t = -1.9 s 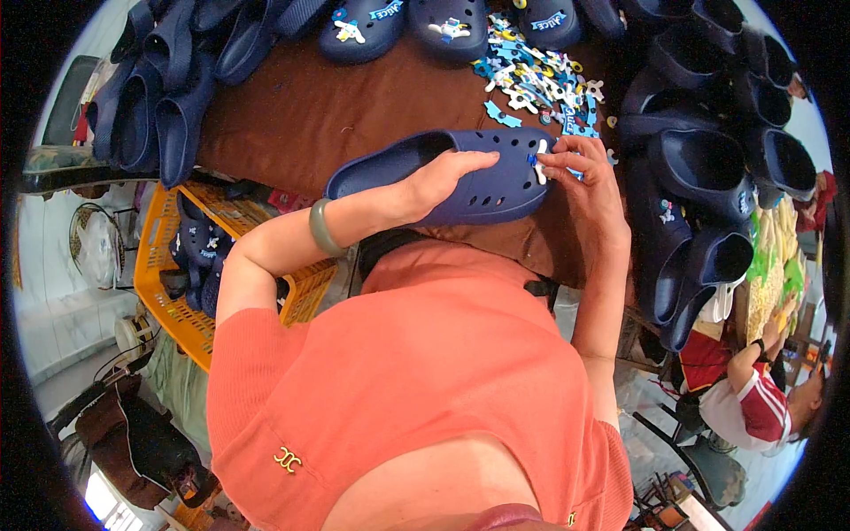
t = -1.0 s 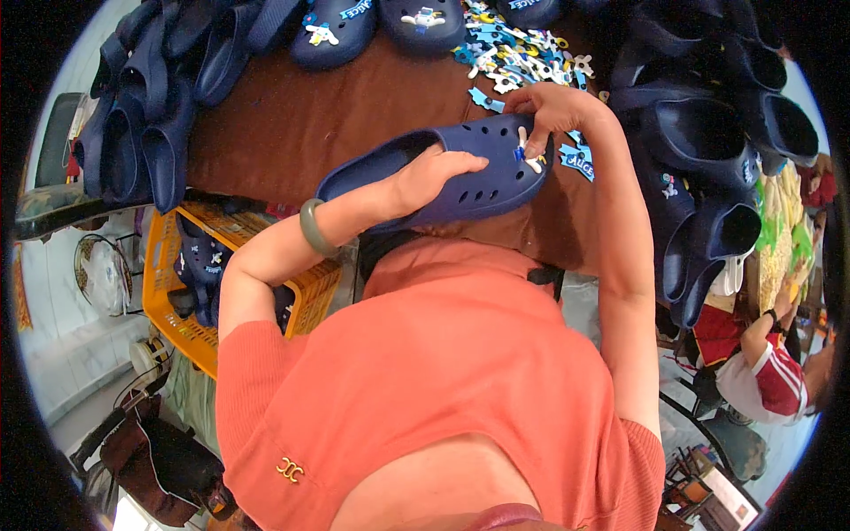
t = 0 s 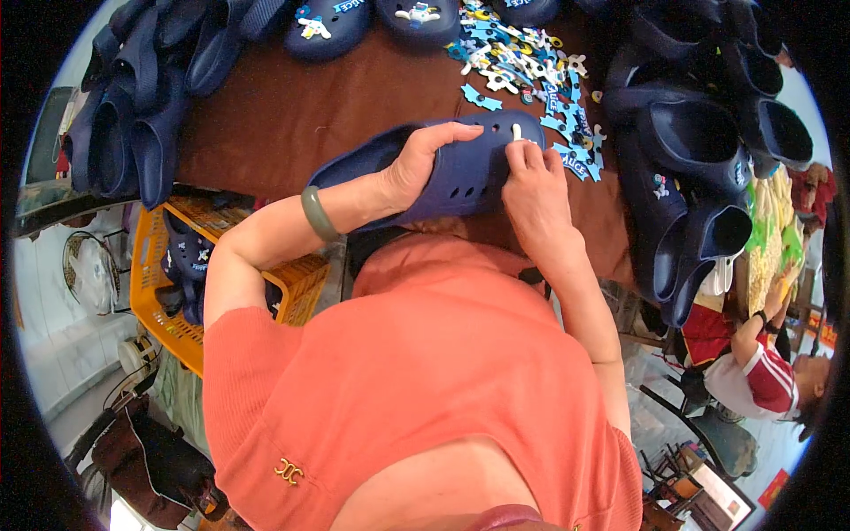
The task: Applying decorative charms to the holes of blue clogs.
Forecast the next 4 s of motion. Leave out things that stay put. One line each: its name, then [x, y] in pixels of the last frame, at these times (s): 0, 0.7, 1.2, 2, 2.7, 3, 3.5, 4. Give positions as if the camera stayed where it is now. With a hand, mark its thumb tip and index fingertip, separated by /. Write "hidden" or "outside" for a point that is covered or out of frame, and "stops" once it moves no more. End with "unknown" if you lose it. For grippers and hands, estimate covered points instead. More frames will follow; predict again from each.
white cartoon dog charm: [518, 138] [528, 147] [516, 139] [523, 139] [536, 166] [534, 156] [536, 155] hidden
blue Alice banner charm: [572, 162] hidden hidden [576, 171] [568, 169] [554, 181] [519, 168] [489, 160]
left hand: [471, 128]/[497, 141] [457, 153]/[490, 156] [449, 122]/[475, 141] [453, 115]/[476, 135] [455, 171]/[485, 168] [458, 145]/[479, 155] [456, 170]/[478, 170] [465, 176]/[480, 180]
right hand: [521, 190]/[518, 177] [538, 149]/[547, 124] [541, 141]/[548, 130] [575, 174]/[581, 165] [568, 177]/[578, 167] [556, 190]/[563, 176] [527, 174]/[530, 160] [508, 163]/[508, 144]

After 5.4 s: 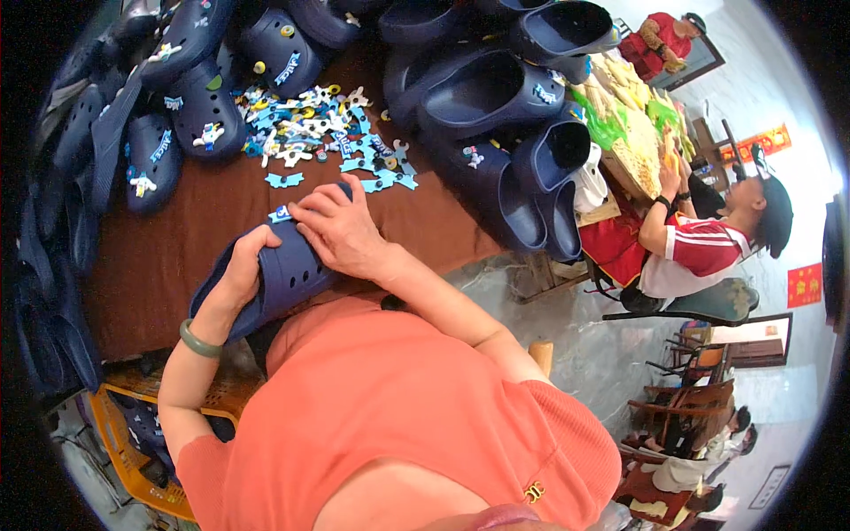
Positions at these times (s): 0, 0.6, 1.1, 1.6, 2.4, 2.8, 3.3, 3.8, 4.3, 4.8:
navy blue clog: [276, 263] [268, 280] [277, 270] [278, 271] [276, 258] stops
round yellow charm: hidden hidden hidden hidden [399, 156] [398, 168] [329, 253] [316, 247] stops
left hand: [272, 235]/[287, 239] [271, 235]/[280, 243] [279, 211]/[305, 215] [274, 216]/[295, 223] [266, 210]/[292, 218] [256, 202]/[284, 208] [258, 200]/[285, 205] [263, 201]/[286, 205] [265, 201]/[291, 206] [267, 202]/[293, 207]
right hand: [304, 228]/[294, 211] [306, 224]/[294, 214] [313, 210]/[298, 204] [318, 229]/[295, 210] [399, 162]/[395, 147] [397, 168]/[401, 159] [333, 258]/[330, 245] [319, 255]/[320, 241] [323, 248]/[326, 235] [320, 252]/[318, 239]

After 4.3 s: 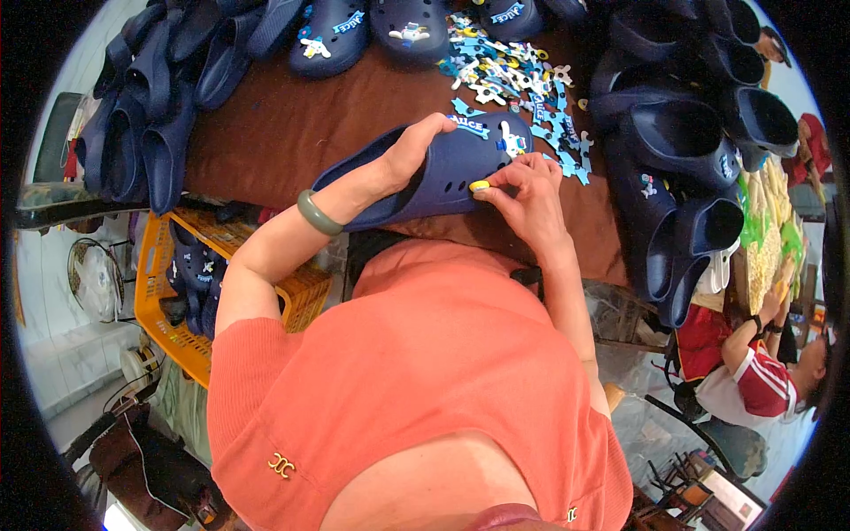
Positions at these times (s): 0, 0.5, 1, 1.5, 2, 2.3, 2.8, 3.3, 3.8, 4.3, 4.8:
small pale figure charm: hidden hidden hidden hidden hidden hidden [522, 135] [453, 190] [452, 183] [448, 188] [446, 181]
right hand: [484, 192]/[493, 181] [479, 194]/[484, 181] [482, 189]/[486, 178] [477, 189]/[489, 182] [492, 179]/[500, 175] [543, 106]/[539, 100] [524, 143]/[525, 130] [461, 198]/[458, 188] [456, 190]/[456, 184] [458, 194]/[453, 190] [466, 188]/[450, 183]

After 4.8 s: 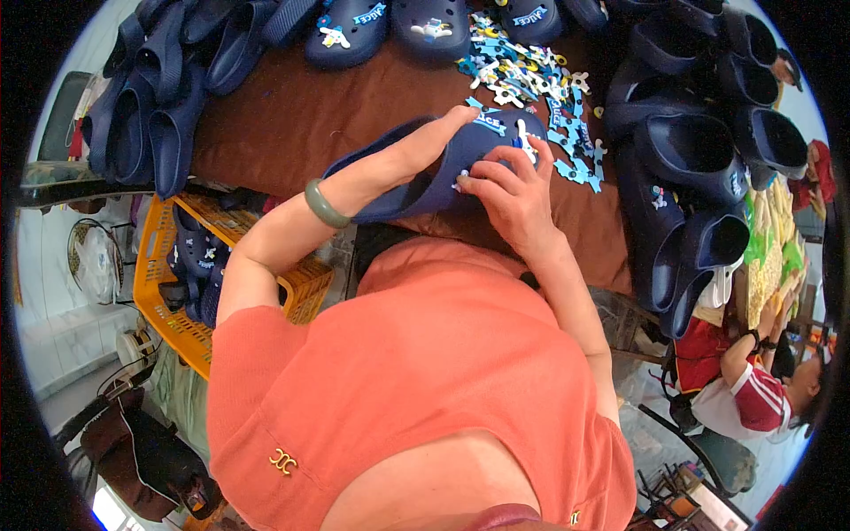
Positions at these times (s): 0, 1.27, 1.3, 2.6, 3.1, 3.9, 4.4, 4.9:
navy blue clog: [438, 166] [515, 179] [514, 181] [430, 172] [414, 172] outside outside outside
white cartoon dog charm: [525, 141] [522, 136] [525, 139] [530, 144] [513, 139] hidden hidden outside
blue Alice banner charm: [489, 122] [472, 115] [473, 118] [487, 124] [469, 116] hidden hidden hidden
round yellow charm: hidden hidden hidden [500, 183] [484, 174] hidden hidden hidden
navy blue clog: [163, 56] [163, 56] [163, 56] [163, 56] [163, 56] [163, 56] [163, 56] [146, 49]
left hand: [473, 116]/[491, 140] [449, 171]/[454, 151] [452, 174]/[454, 152] [475, 184]/[462, 176] [426, 209]/[413, 187] outside [193, 31]/[164, 47] [147, 67]/[144, 73]
right hand: [482, 187]/[467, 181] [458, 181]/[464, 177] [461, 183]/[468, 179] [565, 165]/[567, 160] [558, 168]/[560, 164] [553, 169]/[556, 165] [545, 174]/[549, 169] [539, 173]/[542, 170]

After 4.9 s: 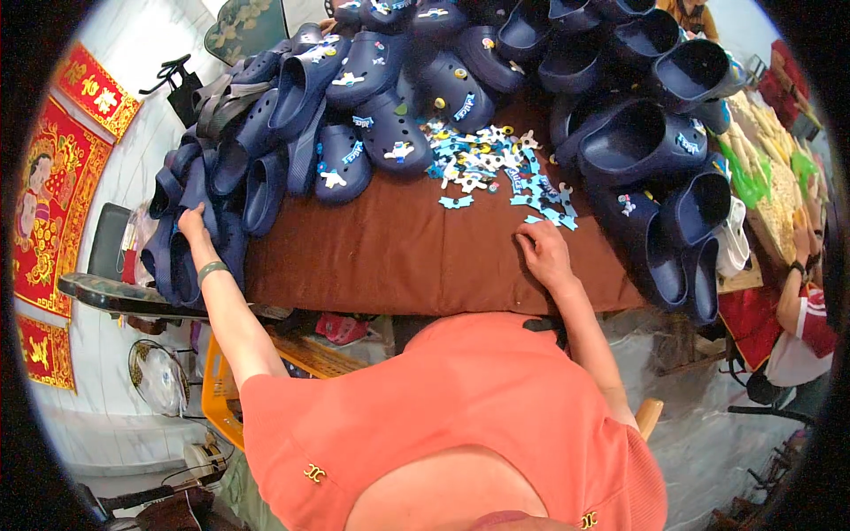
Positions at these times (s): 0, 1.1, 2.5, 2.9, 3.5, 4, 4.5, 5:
navy blue clog: [195, 190] [450, 250] [439, 258] stops
white cartoon dog charm: hidden hidden [537, 173] [516, 221] [496, 233] [501, 230] [496, 229] [504, 242]
left hand: [197, 204]/[195, 209] [453, 282]/[464, 260] [456, 218]/[478, 229] [458, 218]/[480, 230] [459, 220]/[479, 230] [460, 220]/[479, 228] [458, 223]/[478, 229] [464, 243]/[485, 245]
right hand: [522, 236]/[522, 231] [523, 236]/[525, 219] [532, 178]/[531, 173] [521, 212]/[517, 212] [501, 230]/[504, 215] [504, 227]/[505, 223] [501, 235]/[499, 226] [506, 243]/[510, 233]

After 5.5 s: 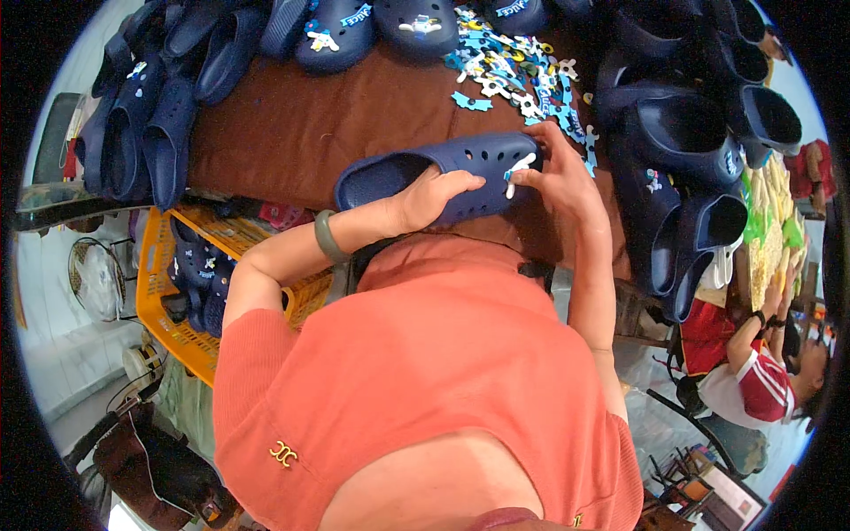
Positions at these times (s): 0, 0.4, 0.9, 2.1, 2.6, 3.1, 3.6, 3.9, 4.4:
navy blue clog: [441, 181] [438, 172] [439, 171] [434, 163] stops
white cartoon dog charm: [518, 174] [513, 159] [516, 161] [510, 143] [513, 140] [510, 143] [509, 142] [507, 140] [507, 134]
small teal charm: hidden hidden hidden [558, 156] [485, 169] [479, 173] [473, 172] [470, 170] [481, 170]
left hand: [478, 179]/[502, 172] [466, 139]/[485, 149] [465, 136]/[482, 149] [452, 121]/[474, 136] [453, 119]/[475, 133] [453, 119]/[474, 131] [453, 118]/[475, 131] [451, 117]/[473, 130] [473, 173]/[483, 159]
right hand: [515, 177]/[526, 131] [508, 166]/[521, 132] [574, 132]/[577, 134] [561, 146]/[566, 132] [489, 180]/[496, 170] [492, 204]/[483, 181] [481, 215]/[477, 180] [477, 210]/[471, 180] [488, 195]/[486, 179]

